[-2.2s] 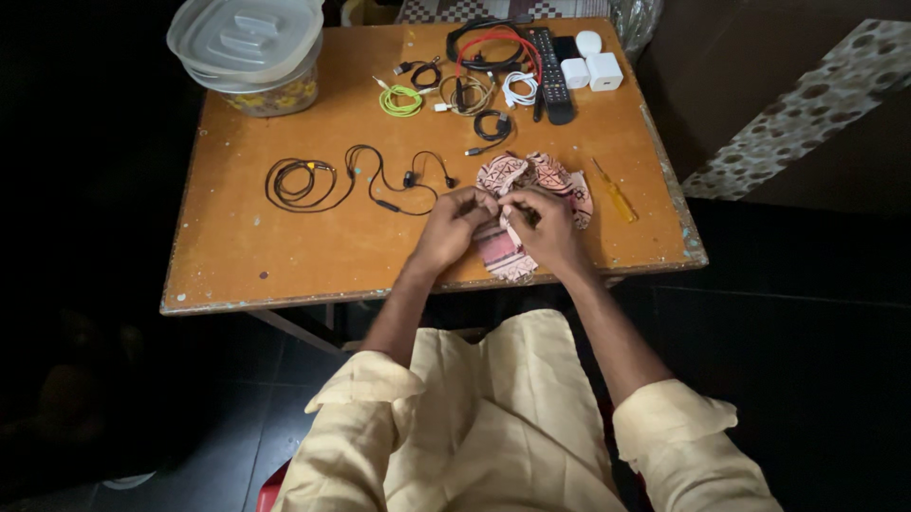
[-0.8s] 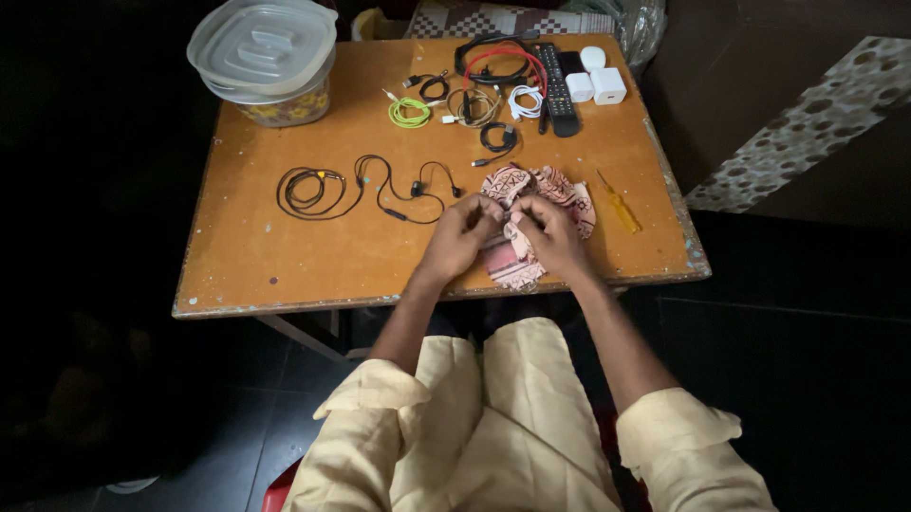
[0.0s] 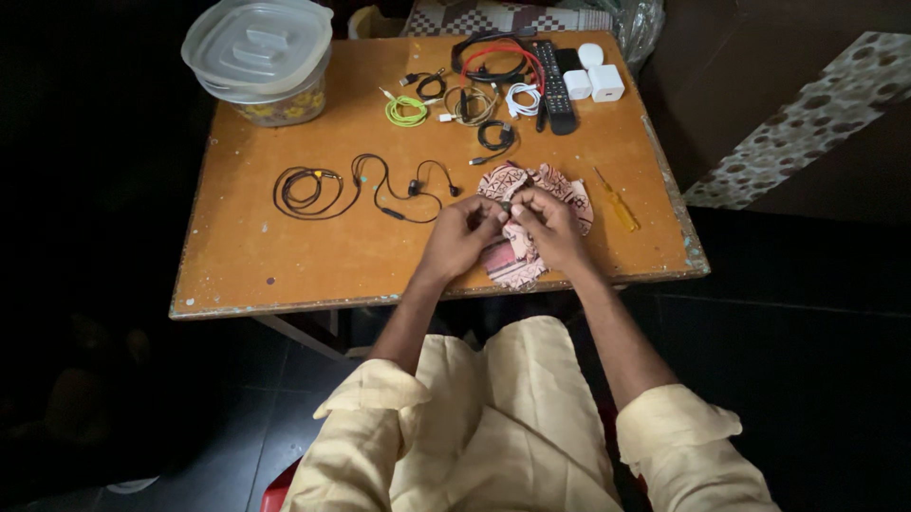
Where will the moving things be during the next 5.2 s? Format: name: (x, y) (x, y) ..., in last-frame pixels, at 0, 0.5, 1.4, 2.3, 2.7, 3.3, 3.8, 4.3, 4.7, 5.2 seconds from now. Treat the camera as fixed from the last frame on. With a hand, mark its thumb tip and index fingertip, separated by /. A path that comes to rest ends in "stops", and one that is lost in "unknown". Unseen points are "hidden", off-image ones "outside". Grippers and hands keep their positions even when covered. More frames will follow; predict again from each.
pink patterned cloth: (531, 218) (531, 219) (561, 188) stops
small black ear tip: (507, 209) (502, 210) hidden (426, 198) (432, 199) stops
left hand: (501, 219)/(503, 217) (498, 223)/(500, 205) (401, 189)/(403, 179) (422, 201)/(421, 189) (426, 204)/(428, 196) (423, 201)/(428, 194) (427, 205)/(431, 198) (427, 207)/(433, 199) stops
right hand: (516, 210)/(511, 207) (512, 217)/(507, 213) (505, 198)/(497, 183) (445, 203)/(445, 185) (442, 209)/(443, 193) stops

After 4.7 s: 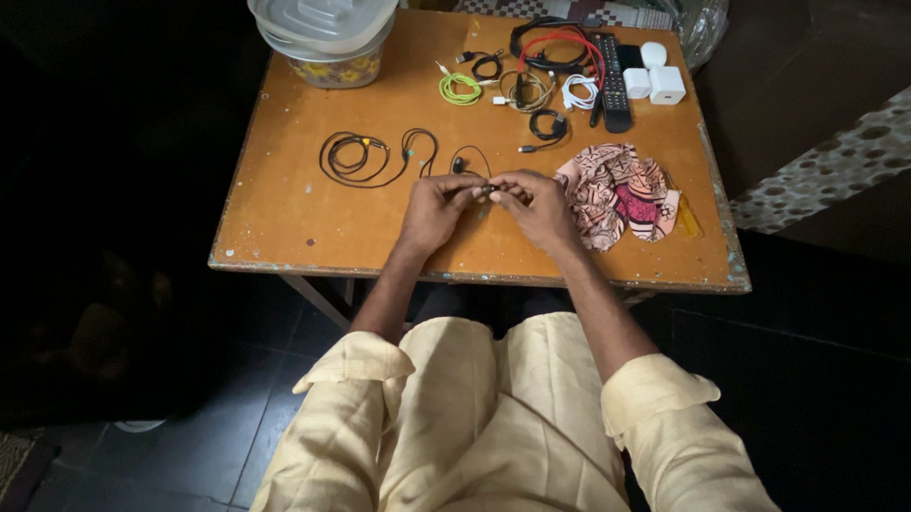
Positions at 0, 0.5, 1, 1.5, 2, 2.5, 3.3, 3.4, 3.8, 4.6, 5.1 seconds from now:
black wired earphones: (407, 161) (406, 163) (407, 162) (408, 160) (413, 166) (415, 174) (416, 188) stops
left hand: (478, 190)/(484, 182) (482, 195)/(483, 186) (481, 200)/(485, 181) (456, 188)/(459, 159) (437, 184)/(444, 155) (480, 187)/(457, 134) (490, 203)/(468, 135) (486, 197)/(475, 155) (473, 181)/(473, 173) (485, 191)/(480, 177) (491, 197)/(486, 192)
right hand: (494, 197)/(492, 182) (496, 195)/(492, 178) (490, 205)/(491, 184) (517, 178)/(519, 164) (518, 180)/(518, 168) (502, 189)/(500, 182) (499, 197)/(494, 187) (506, 185)/(498, 178) (556, 162)/(549, 146) (513, 181)/(517, 150) (487, 192)/(493, 181)

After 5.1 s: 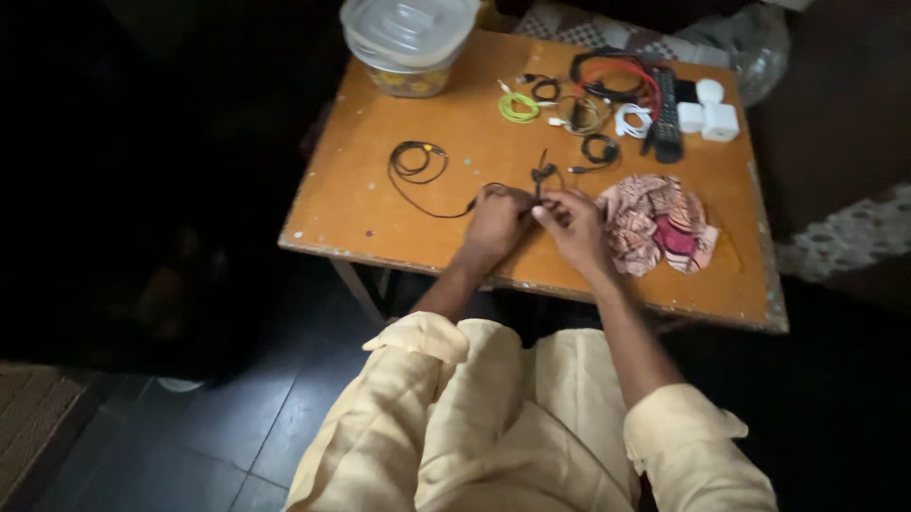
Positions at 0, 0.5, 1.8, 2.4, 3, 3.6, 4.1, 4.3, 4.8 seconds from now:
black wired earphones: (473, 203) (525, 182) (555, 175) (559, 164) (557, 188) (559, 156) (572, 149) (563, 154) (562, 174)
left hand: (541, 214)/(536, 209) (535, 198)/(530, 170) (534, 192)/(527, 196) (531, 192)/(528, 191) (510, 184)/(511, 179) (505, 180)/(505, 172) (472, 184)/(474, 178) (457, 192)/(462, 186) (463, 188)/(470, 181)
right hand: (537, 208)/(543, 199) (587, 111)/(584, 120) (643, 123)/(640, 92) (606, 141)/(598, 140) (616, 162)/(625, 127) (578, 162)/(577, 161) (681, 101)/(669, 107) (684, 108)/(674, 110) (603, 146)/(606, 123)

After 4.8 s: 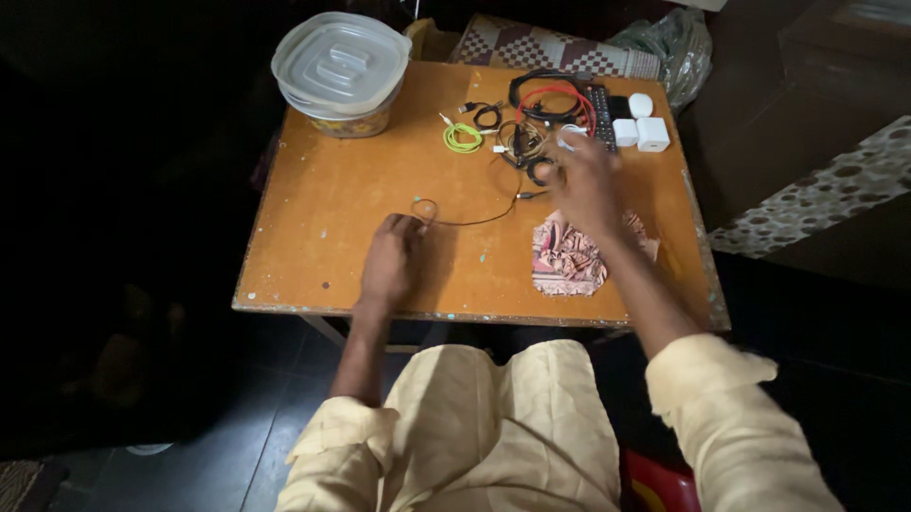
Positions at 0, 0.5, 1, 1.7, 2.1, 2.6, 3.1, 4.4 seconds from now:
black wired earphones: (510, 209) (504, 200) (512, 188) (509, 167) (485, 163) (546, 194) (538, 191) (540, 209)
left hand: (416, 233)/(421, 225) (417, 206)/(427, 213) (414, 212)/(415, 211) (430, 236)/(434, 257) (445, 214)/(461, 231) (489, 213)/(493, 241) (526, 237)/(533, 267) (475, 174)/(488, 153)
right hand: (546, 177)/(546, 155) (481, 235)/(474, 228) (531, 193)/(529, 188) (577, 119)/(568, 129) (501, 188)/(489, 158) (509, 227)/(486, 201) (524, 204)/(512, 187) (508, 240)/(506, 234)

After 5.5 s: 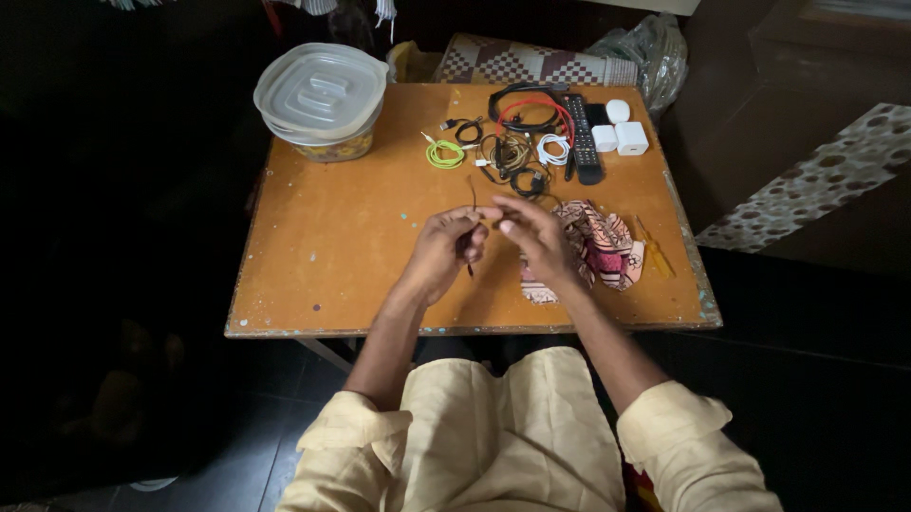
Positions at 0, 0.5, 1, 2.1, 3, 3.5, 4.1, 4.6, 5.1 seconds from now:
black wired earphones: (507, 210) (500, 215) (492, 220) (495, 204) (501, 222) (503, 211) (508, 217) (505, 231) (507, 218)
left hand: (472, 213)/(496, 216) (473, 219)/(496, 230) (481, 227)/(501, 232) (471, 230)/(468, 193) (474, 225)/(480, 207) (475, 221)/(498, 234) (472, 212)/(496, 219) (446, 204)/(467, 195) (470, 230)/(486, 243)
right hand: (505, 226)/(497, 201) (494, 226)/(485, 194) (491, 222)/(475, 204) (500, 209)/(492, 201) (475, 235)/(491, 241) (510, 200)/(502, 200) (487, 239)/(479, 229) (477, 267)/(484, 264) (479, 249)/(479, 241)

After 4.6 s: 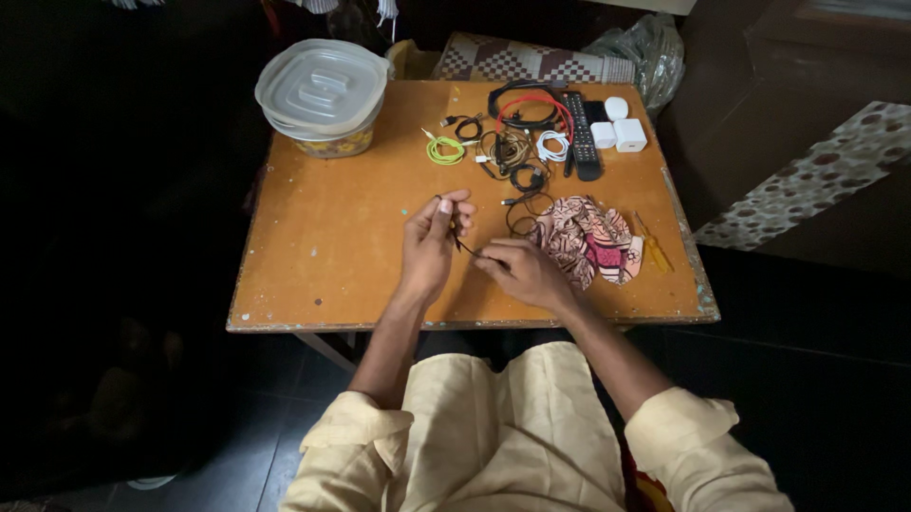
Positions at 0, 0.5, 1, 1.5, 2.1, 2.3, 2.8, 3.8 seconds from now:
black wired earphones: (505, 228) (507, 214) (496, 217) (481, 239) (481, 208) (482, 211) (483, 211) (478, 168)
left hand: (447, 200)/(468, 192) (470, 227)/(486, 240) (476, 226)/(491, 251) (443, 189)/(473, 188) (392, 165)/(430, 160) (401, 165)/(437, 163) (386, 156)/(424, 157) (318, 131)/(356, 128)
right hand: (477, 263)/(485, 261) (480, 245)/(479, 237) (497, 219)/(493, 213) (478, 254)/(484, 253) (504, 228)/(503, 231) (500, 230)/(501, 225) (515, 231)/(512, 227) (553, 189)/(545, 177)

